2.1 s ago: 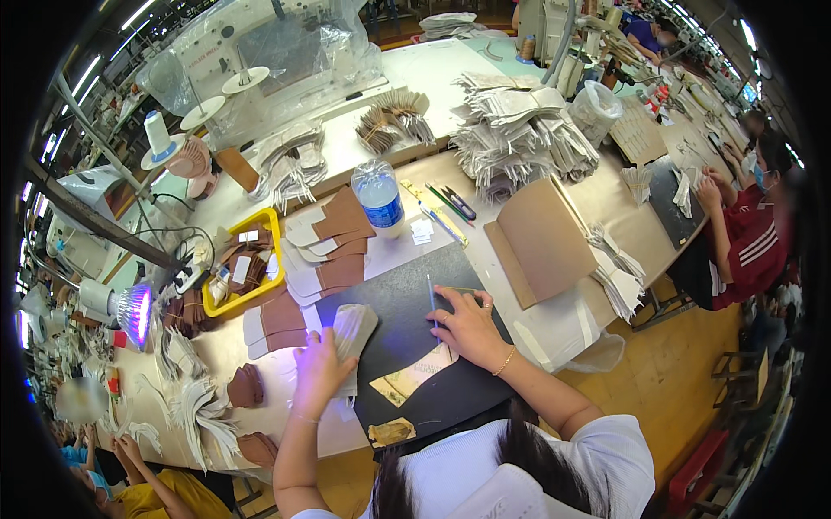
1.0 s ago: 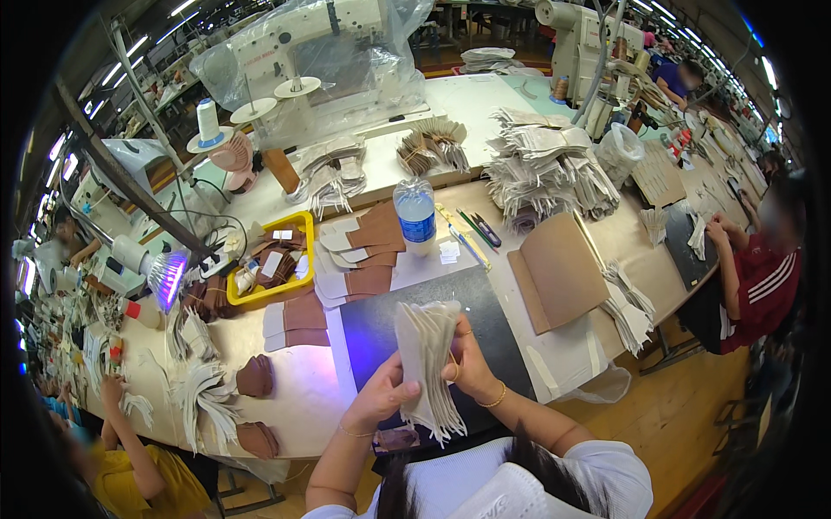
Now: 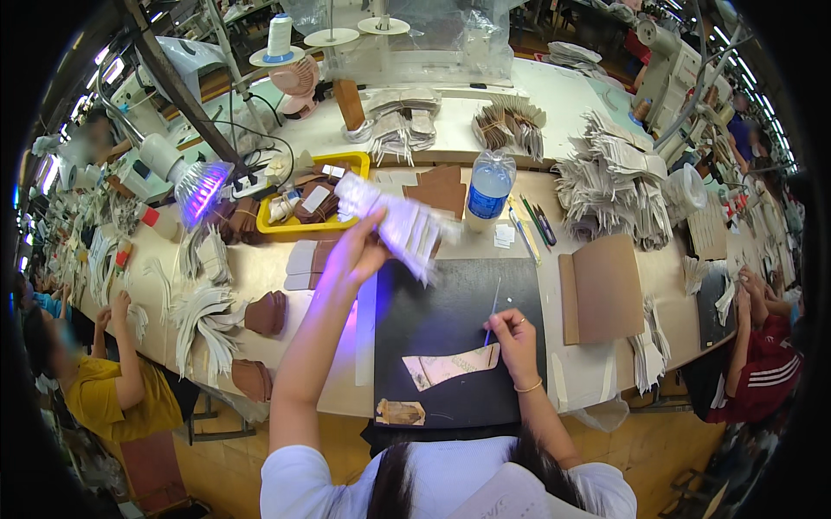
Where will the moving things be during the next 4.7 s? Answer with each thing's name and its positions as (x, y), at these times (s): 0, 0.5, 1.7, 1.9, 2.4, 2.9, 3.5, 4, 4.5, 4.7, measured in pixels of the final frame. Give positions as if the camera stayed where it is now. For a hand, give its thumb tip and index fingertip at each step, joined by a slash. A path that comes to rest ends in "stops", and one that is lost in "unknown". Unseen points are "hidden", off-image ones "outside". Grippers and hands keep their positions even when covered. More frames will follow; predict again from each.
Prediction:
bundle of grey fabric pieces: (396, 227) (404, 118) (438, 124) stops
bundle of grey fabric pieces: (645, 359) (645, 359) (640, 335) (652, 335) (644, 342) (594, 355) (458, 359) (448, 380) (421, 362) (415, 361)
yellow rubber band: hidden hidden hidden hidden hidden hidden (464, 352) (509, 361) (468, 350) (457, 364)
left hand: (380, 210)/(385, 201) (406, 110)/(403, 127) (398, 312)/(396, 312) (419, 327)/(417, 320) (456, 344)/(457, 333) (490, 366)/(501, 324) (454, 360)/(458, 343) (435, 398)/(457, 370) (375, 367)/(441, 355) (380, 358)/(429, 351)
right hand: (489, 319)/(489, 324) (473, 332)/(480, 334) (620, 345)/(640, 331) (635, 341)/(650, 335) (646, 329)/(641, 329) (601, 350)/(592, 334) (473, 363)/(476, 353) (548, 346)/(540, 347) (485, 355)/(486, 350) (466, 383)/(467, 372)

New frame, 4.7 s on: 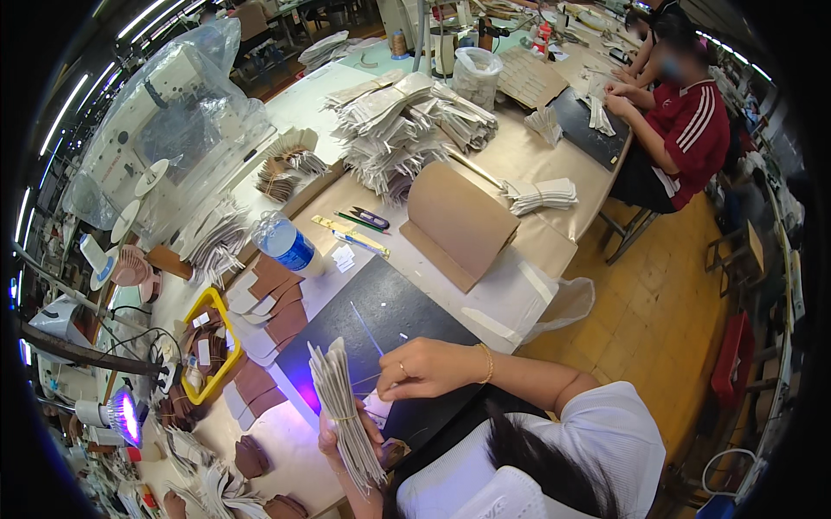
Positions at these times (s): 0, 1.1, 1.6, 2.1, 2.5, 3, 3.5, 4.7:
bundle of grey fabric pieces: (345, 415) (365, 402) (368, 401) (351, 413) (364, 409) (376, 408) (336, 426) (358, 417)
thin blue marking pen: (366, 328) (366, 328) (366, 328) (383, 336) (414, 339) (391, 363) (387, 369) (487, 335)
yellow curved template: (378, 406) (378, 406) (378, 406) (378, 406) (378, 406) (378, 406) (378, 406) (442, 365)
yellow rubber band: (360, 400) hidden (396, 262) stops
pale fabric piece: hidden hidden hidden hidden hidden hidden (390, 435) (327, 373)
left hand: (314, 435)/(355, 396) (370, 408)/(374, 376) (369, 402)/(363, 375) (367, 423)/(342, 388) (354, 421)/(365, 382) (377, 421)/(379, 379) (318, 430)/(336, 407) (375, 432)/(356, 399)
right hand: (389, 404)/(386, 393) (404, 292)/(404, 289) (390, 318)/(377, 312) (391, 318)/(382, 315) (375, 343)/(352, 321) (382, 402)/(360, 378) (380, 404)/(384, 379) (476, 349)/(466, 345)

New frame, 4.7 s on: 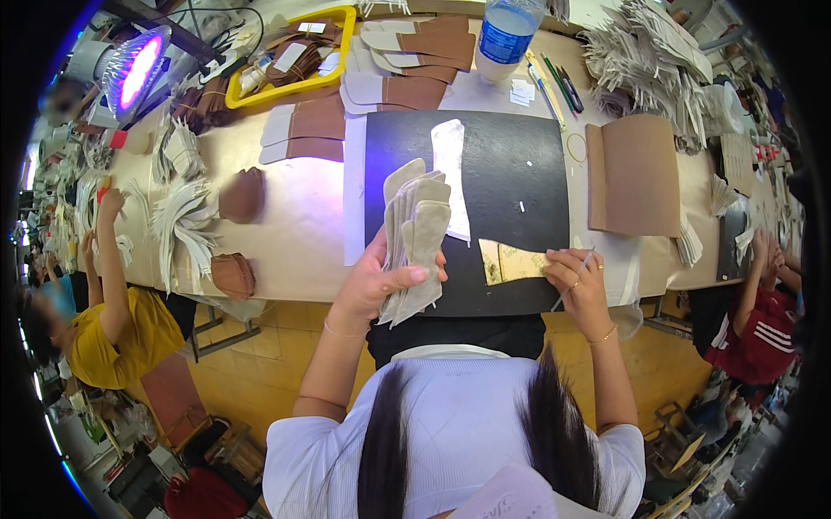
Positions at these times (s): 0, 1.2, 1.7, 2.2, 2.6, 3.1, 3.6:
bundle of grey fabric pieces: (415, 241) (448, 258) (452, 262) (456, 277) (459, 277) (434, 232) (450, 172)
thin blue marking pen: (574, 279) (537, 282) (541, 298) (548, 325) (547, 338) (602, 294) (620, 242)
yellow curved template: (522, 263) (532, 249) stops
small stack of grey fabric pieces: hidden hidden hidden hidden hidden (486, 339) (531, 273)
left hand: (426, 273)/(425, 221) (445, 315)/(450, 232) (446, 310)/(449, 234) (441, 328)/(457, 241) (436, 327)/(462, 250) (441, 225)/(454, 212) (455, 179)/(424, 152)
right hand: (548, 277)/(549, 266) (453, 290)/(477, 279) (459, 300)/(478, 299) (466, 319)/(478, 321) (474, 319)/(486, 327) (494, 357)/(521, 328) (557, 242)/(587, 190)

